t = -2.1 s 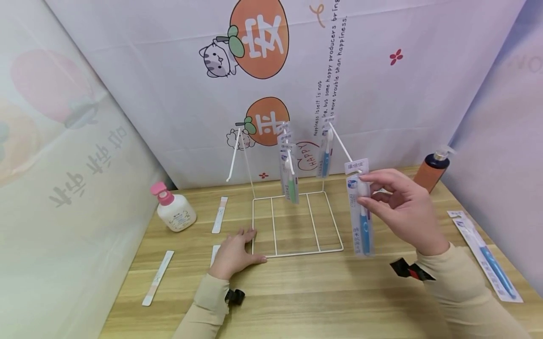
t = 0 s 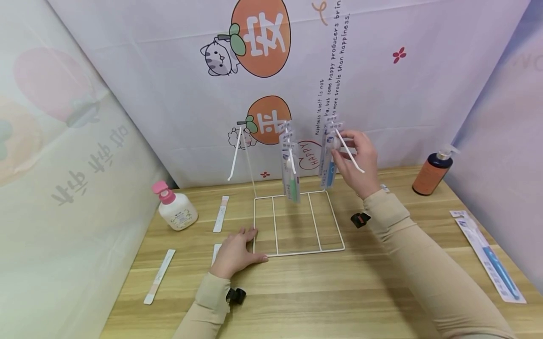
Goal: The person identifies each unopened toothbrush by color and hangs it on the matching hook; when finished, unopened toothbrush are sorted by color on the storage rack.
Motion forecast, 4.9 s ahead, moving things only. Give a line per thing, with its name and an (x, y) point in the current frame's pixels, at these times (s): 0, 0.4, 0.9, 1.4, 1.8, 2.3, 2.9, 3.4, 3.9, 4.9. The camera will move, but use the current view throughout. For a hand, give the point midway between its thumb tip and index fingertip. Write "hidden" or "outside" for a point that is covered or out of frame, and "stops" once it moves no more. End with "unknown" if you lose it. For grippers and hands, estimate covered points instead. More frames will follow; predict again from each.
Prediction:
packaged blue toothbrush: (487, 256) (487, 256) (487, 256) (487, 256) (487, 256) (487, 255) (488, 255) (484, 252) (455, 225) (383, 216)
right hand: (340, 143) (340, 145) (369, 153) (455, 178) (479, 208) (472, 222) (474, 223) (469, 217) (452, 192) (387, 194)

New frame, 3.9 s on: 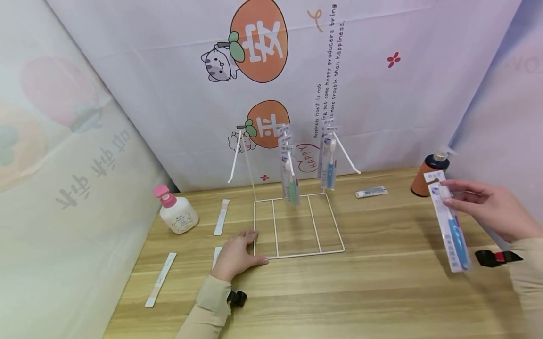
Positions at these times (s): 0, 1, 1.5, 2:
packaged blue toothbrush: (448, 222) (373, 209) (353, 201) (337, 182)
right hand: (448, 192) (383, 194) (363, 187) (351, 171)

